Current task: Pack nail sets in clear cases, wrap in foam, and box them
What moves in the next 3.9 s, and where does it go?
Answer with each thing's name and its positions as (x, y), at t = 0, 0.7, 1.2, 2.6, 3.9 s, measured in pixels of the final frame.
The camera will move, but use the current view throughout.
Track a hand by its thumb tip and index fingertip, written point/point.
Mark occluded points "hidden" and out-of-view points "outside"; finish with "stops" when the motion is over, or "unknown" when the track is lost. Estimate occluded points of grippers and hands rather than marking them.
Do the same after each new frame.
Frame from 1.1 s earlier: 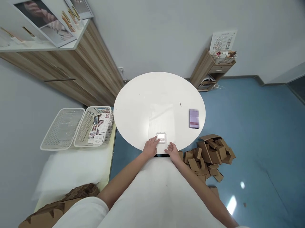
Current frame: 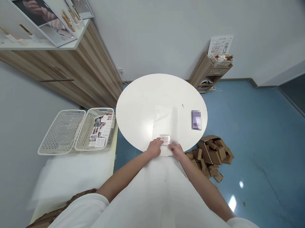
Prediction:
white foam wrap sheet: (165, 128) (166, 128) (168, 130) (166, 130) (162, 134)
left hand: (158, 150)/(163, 143) (157, 150)/(162, 141) (160, 146)/(164, 144) (166, 145)/(168, 134) (153, 139)/(152, 141)
right hand: (169, 145)/(170, 141) (168, 143)/(167, 144) (177, 145)/(185, 142) (173, 135)/(170, 134) (169, 138)/(169, 135)

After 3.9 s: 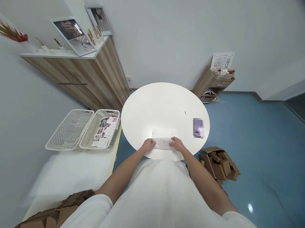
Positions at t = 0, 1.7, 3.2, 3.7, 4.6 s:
left hand: (155, 143)/(153, 146) (155, 145)/(152, 144) (158, 149)/(160, 139) (158, 153)/(161, 142) (158, 140)/(156, 139)
right hand: (170, 144)/(171, 141) (162, 152)/(161, 144) (161, 147)/(159, 140) (163, 154)/(160, 142) (164, 140)/(163, 138)

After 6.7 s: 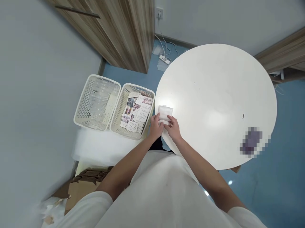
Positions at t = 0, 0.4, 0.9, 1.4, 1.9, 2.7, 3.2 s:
brown cardboard mailer box: (81, 192) (81, 192) (81, 192) (81, 192) (81, 192) (102, 188) (104, 191)
left hand: (162, 122)/(160, 113) (164, 123)/(158, 113) (177, 147)/(170, 136) (181, 175)/(176, 164) (145, 204)/(142, 190) (125, 204)/(121, 195) (125, 199)/(118, 192)
right hand: (165, 125)/(168, 116) (167, 128)/(170, 118) (189, 153)/(186, 144) (196, 177)/(190, 167) (158, 200)/(155, 190) (133, 200)/(123, 188) (125, 191)/(114, 187)

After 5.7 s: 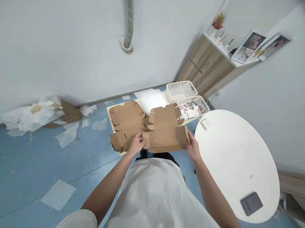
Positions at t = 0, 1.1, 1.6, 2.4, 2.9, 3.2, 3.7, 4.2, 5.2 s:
brown cardboard mailer box: (166, 130) (249, 178) (238, 165) (234, 161) (233, 159) (234, 159) (230, 164) (226, 164) (224, 164)
left hand: (146, 139)/(144, 135) (219, 157)/(217, 154) (212, 149)/(210, 147) (202, 163)/(207, 159) (204, 157)/(207, 160) (206, 159)/(215, 152) (202, 160)/(214, 155) (198, 152)/(206, 139) (201, 149)/(202, 147)
right hand: (186, 138)/(187, 130) (239, 195)/(230, 193) (227, 187)/(224, 182) (231, 182)/(237, 184) (234, 167)/(233, 166) (233, 168)/(230, 166) (224, 174)/(230, 174) (205, 171)/(219, 165) (204, 171)/(217, 163)

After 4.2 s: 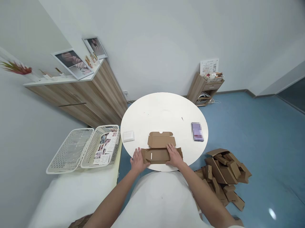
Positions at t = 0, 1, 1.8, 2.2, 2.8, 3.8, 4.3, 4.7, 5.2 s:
left hand: (148, 163)/(140, 148) (145, 161)/(145, 156) (148, 160)/(148, 155) (151, 159)/(146, 154) (149, 156)/(145, 151) (146, 159)/(147, 158) (151, 170)/(149, 149) stops

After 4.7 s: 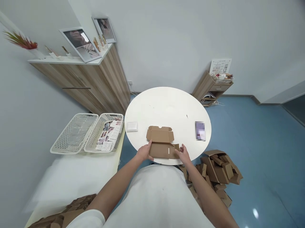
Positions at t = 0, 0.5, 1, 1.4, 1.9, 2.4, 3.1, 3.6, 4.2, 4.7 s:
brown cardboard mailer box: (161, 142) (160, 142) (160, 142) (161, 142) (163, 141) (171, 134) (175, 126) stops
left hand: (153, 161)/(152, 141) (154, 161)/(153, 141) (155, 162)/(152, 140) (156, 162)/(153, 140) (154, 151)/(148, 144) (163, 140)/(160, 139) (171, 133)/(168, 130) (170, 135)/(166, 132) (135, 134)/(131, 132) (130, 130)/(129, 128)
right hand: (176, 150)/(183, 144) (170, 148)/(169, 147) (171, 151)/(171, 153) (171, 150)/(172, 152) (172, 151)/(177, 145) (182, 144)/(182, 140) (181, 142)/(184, 135) (181, 143)/(186, 136) (154, 146)/(154, 140) (133, 133)/(137, 128)

